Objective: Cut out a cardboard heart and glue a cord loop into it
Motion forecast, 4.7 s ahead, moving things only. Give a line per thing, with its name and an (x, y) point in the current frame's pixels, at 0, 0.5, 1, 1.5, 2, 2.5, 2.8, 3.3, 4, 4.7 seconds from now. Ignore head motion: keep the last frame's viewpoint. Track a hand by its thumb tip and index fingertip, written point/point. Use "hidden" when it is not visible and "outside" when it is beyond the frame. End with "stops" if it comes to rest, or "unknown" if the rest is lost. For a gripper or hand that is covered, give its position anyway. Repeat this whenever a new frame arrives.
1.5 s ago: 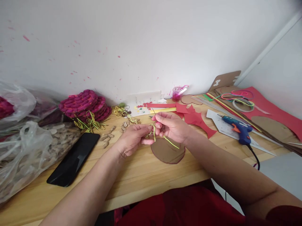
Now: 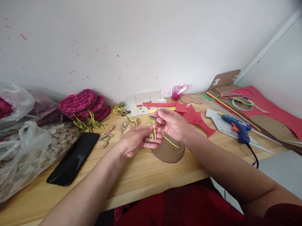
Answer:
yellow and brown cord: (154, 131) (154, 129) (154, 129) (153, 127) (156, 124) (157, 129) (156, 131) (155, 129) (155, 131) (159, 121)
left hand: (157, 125)/(160, 132) (157, 134)/(160, 131) (159, 129)/(160, 132) (159, 131)/(159, 131) (148, 134)/(155, 125) (156, 137)/(155, 138) (146, 121)/(149, 115) (154, 128)/(159, 125) (151, 118)/(155, 126) (157, 126)/(154, 128)
right hand: (158, 111)/(158, 115) (158, 111)/(157, 114) (157, 112)/(156, 115) (157, 113)/(155, 116) (162, 108)/(163, 112) (161, 110)/(160, 115) (159, 109)/(160, 113) (160, 108)/(162, 110) (153, 118)/(153, 122) (163, 106)/(163, 110)

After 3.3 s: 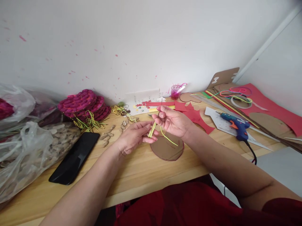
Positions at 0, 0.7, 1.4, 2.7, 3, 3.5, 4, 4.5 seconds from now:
yellow and brown cord: (154, 128) (154, 129) (157, 120) (158, 120) (158, 120) (158, 120) (150, 118) (158, 117)
left hand: (154, 127)/(158, 123) (150, 117)/(154, 125) (156, 125)/(153, 127) (155, 124)/(152, 125) (155, 124)/(152, 126) (155, 124)/(152, 126) (151, 121)/(148, 123) (148, 119)/(145, 121)
right hand: (159, 107)/(161, 109) (152, 117)/(152, 121) (162, 105)/(162, 109) (155, 110)/(156, 113) (156, 109)/(159, 114) (157, 109)/(159, 113) (154, 113)/(155, 116) (162, 104)/(163, 109)

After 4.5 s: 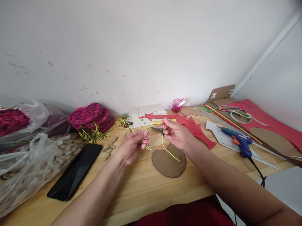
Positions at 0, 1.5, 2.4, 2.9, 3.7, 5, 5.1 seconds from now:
yellow and brown cord: (159, 131) (162, 146) (152, 138) (152, 141) (153, 136) (151, 141) (151, 142)
left hand: (150, 133)/(147, 134) (151, 137)/(151, 139) (148, 140)/(148, 142) (153, 139)/(150, 140) (151, 138)/(152, 137) (156, 136)/(152, 136) (157, 136)/(154, 138)
right hand: (164, 119)/(165, 123) (151, 136)/(155, 136) (154, 138)/(150, 138) (154, 140)/(155, 140) (153, 133)/(157, 137) (153, 132)/(155, 133) (153, 132)/(155, 133)

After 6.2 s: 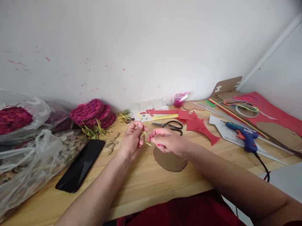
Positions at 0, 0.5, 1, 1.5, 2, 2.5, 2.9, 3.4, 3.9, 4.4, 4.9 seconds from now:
yellow and brown cord: (145, 135) (146, 138) (153, 135) (160, 133) (161, 129) (153, 129) (159, 134) (159, 137) (149, 135) stops
left hand: (145, 122)/(142, 128) (148, 124)/(142, 128) (157, 133)/(153, 136) (159, 136)/(156, 136) (155, 132)/(152, 132) (151, 127)/(149, 127) (159, 133)/(156, 131) (159, 134)/(156, 134) (151, 126)/(149, 128) (150, 126)/(145, 128) (151, 127)/(148, 131)
right hand: (152, 140)/(151, 140) (154, 141)/(152, 143) (152, 130)/(153, 131) (157, 123)/(160, 126) (163, 114)/(167, 118) (155, 124)/(156, 129) (154, 125)/(158, 129) (159, 119)/(160, 125) (149, 134)/(154, 138) (152, 131)/(155, 134) (152, 129)/(154, 133)

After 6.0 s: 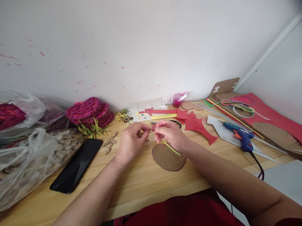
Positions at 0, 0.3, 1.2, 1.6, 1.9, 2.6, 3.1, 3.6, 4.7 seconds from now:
yellow and brown cord: (159, 136) (160, 138) (158, 136) (154, 133) (152, 133) (154, 133) (152, 133) (149, 135) (144, 137)
left hand: (148, 131)/(152, 130) (150, 130)/(153, 131) (152, 132)/(149, 134) (153, 133)/(151, 134) (154, 132)/(149, 131) (154, 133)/(154, 129) (151, 129)/(149, 131) (150, 131)/(153, 126) (142, 121)/(137, 125)
right hand: (155, 130)/(158, 132) (152, 129)/(156, 131) (152, 130)/(153, 131) (153, 129)/(156, 131) (153, 131)/(156, 134) (153, 131)/(154, 132) (151, 132)/(155, 134) (153, 130)/(156, 132) (149, 139)/(154, 140)

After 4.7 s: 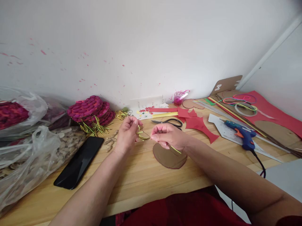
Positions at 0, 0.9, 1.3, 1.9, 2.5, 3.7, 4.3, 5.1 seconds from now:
yellow and brown cord: (144, 136) (148, 137) (149, 138) (157, 132) (149, 136) (162, 125) (157, 133) (161, 130)
left hand: (142, 119)/(138, 123) (149, 123)/(145, 126) (152, 125)/(149, 128) (159, 133)/(154, 138) (153, 126)/(148, 129) (160, 137)/(160, 145) (160, 134)/(163, 137) (156, 130)/(156, 128)
right hand: (150, 137)/(154, 138) (151, 132)/(155, 136) (149, 135)/(151, 135) (159, 119)/(158, 124) (151, 131)/(151, 134) (165, 111)/(166, 117) (155, 122)/(153, 126) (161, 116)/(159, 120)

